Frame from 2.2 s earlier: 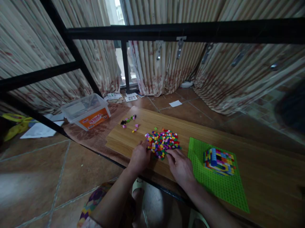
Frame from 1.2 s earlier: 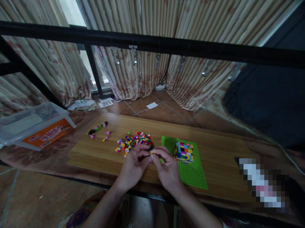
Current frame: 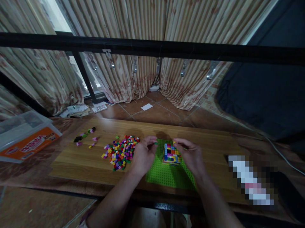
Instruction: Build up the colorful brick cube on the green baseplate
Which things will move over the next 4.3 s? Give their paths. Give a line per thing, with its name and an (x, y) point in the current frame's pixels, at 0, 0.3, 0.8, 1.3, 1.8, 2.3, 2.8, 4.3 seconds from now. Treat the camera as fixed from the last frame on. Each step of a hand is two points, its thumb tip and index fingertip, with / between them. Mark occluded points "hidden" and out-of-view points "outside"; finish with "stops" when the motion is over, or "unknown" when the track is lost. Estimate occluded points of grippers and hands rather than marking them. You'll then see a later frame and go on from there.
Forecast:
small yellow brick: (174, 142) (168, 144) (168, 144) (167, 144) hidden hidden hidden hidden
left hand: (156, 147)/(158, 140) (160, 146)/(166, 143) (160, 146)/(166, 141) (160, 146)/(166, 140) (160, 145)/(163, 139) (167, 144)/(164, 141) (170, 147)/(166, 142) (163, 151)/(168, 144)
right hand: (174, 144)/(173, 141) (170, 145)/(167, 142) (170, 145)/(166, 142) (169, 145)/(165, 142) (173, 143)/(172, 137) (166, 147)/(163, 145) (166, 150)/(164, 147) (173, 146)/(169, 141)

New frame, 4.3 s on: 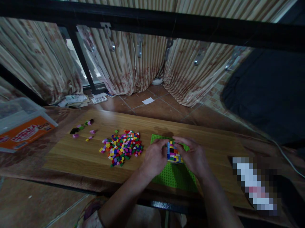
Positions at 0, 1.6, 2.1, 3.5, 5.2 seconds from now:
left hand: (165, 148)/(171, 142) (145, 139)/(150, 135) (138, 137)/(137, 137) (163, 145)/(167, 138) (134, 141)/(137, 142)
right hand: (176, 144)/(172, 139) (177, 143)/(176, 140) (181, 140)/(180, 137) (186, 142)/(182, 140) (187, 138)/(185, 137)

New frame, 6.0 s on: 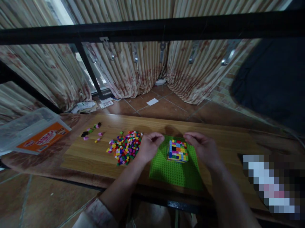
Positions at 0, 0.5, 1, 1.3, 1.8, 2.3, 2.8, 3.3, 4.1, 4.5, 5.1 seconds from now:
left hand: (163, 138)/(165, 140) (173, 139)/(173, 139) (174, 140)/(173, 140) (174, 140)/(173, 140) (147, 124)/(149, 126) (128, 124)/(131, 125) (138, 135)/(143, 135) (145, 142)/(149, 144) (166, 141)/(164, 141) (174, 141)/(173, 141) (168, 142)/(171, 137)
right hand: (186, 136)/(184, 135) (183, 138)/(180, 137) (182, 140)/(178, 139) (180, 141)/(176, 140) (191, 130)/(189, 129) (148, 155)/(144, 154) (146, 151)/(143, 154) (151, 148)/(146, 151) (167, 144)/(162, 141) (174, 145)/(172, 140) (183, 142)/(182, 137)

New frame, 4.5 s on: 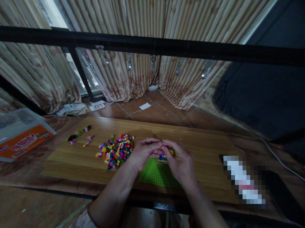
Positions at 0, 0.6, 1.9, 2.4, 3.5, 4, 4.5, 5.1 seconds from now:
left hand: (163, 144)/(163, 144) (159, 145)/(162, 140) (132, 131)/(134, 127) (127, 133)/(128, 130) (143, 140)/(145, 139) (143, 141)/(146, 140) (144, 142)/(147, 141) (133, 137)/(136, 135)
right hand: (164, 147)/(161, 143) (172, 145)/(171, 140) (147, 153)/(142, 151) (139, 153)/(136, 151) (174, 146)/(173, 145) (171, 146)/(171, 145) (171, 146)/(170, 146) (177, 136)/(177, 136)

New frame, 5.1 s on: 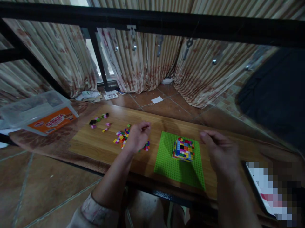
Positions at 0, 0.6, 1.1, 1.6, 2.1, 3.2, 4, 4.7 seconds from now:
small orange brick: hidden hidden (156, 142) (175, 136) (198, 136) (192, 142) hidden hidden
left hand: (151, 128)/(154, 126) (145, 125)/(145, 123) (158, 132)/(157, 132) (175, 138)/(173, 136) (183, 140)/(181, 138) (175, 149)/(178, 139) (166, 140)/(169, 134) (141, 124)/(142, 120)
right hand: (201, 133)/(199, 133) (151, 148)/(146, 149) (157, 141)/(153, 142) (174, 139)/(174, 136) (200, 139)/(199, 137) (193, 142)/(192, 142) (206, 137)/(207, 133) (146, 151)/(141, 150)

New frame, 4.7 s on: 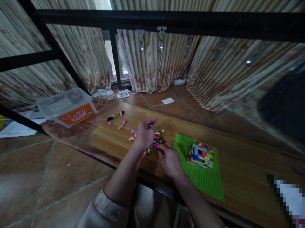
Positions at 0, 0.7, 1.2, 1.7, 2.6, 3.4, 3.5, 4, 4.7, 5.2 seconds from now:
small pink brick: hidden (181, 142) (201, 146) (207, 149) (206, 150) (198, 144) stops
left hand: (158, 124)/(159, 120) (186, 139)/(181, 146) (205, 149)/(201, 149) (213, 152)/(206, 153) (210, 155)/(203, 155) (189, 149)/(191, 142) (191, 151)/(194, 144) (193, 155)/(199, 146) (191, 160)/(197, 145) (191, 159)/(197, 146)
right hand: (160, 151)/(155, 150) (185, 143)/(180, 141) (201, 149)/(197, 147) (207, 152)/(205, 149) (211, 150)/(207, 151) (198, 145)/(198, 144) (198, 145)/(198, 144) (200, 145)/(198, 145) (201, 148)/(196, 146) (201, 147)/(195, 146)

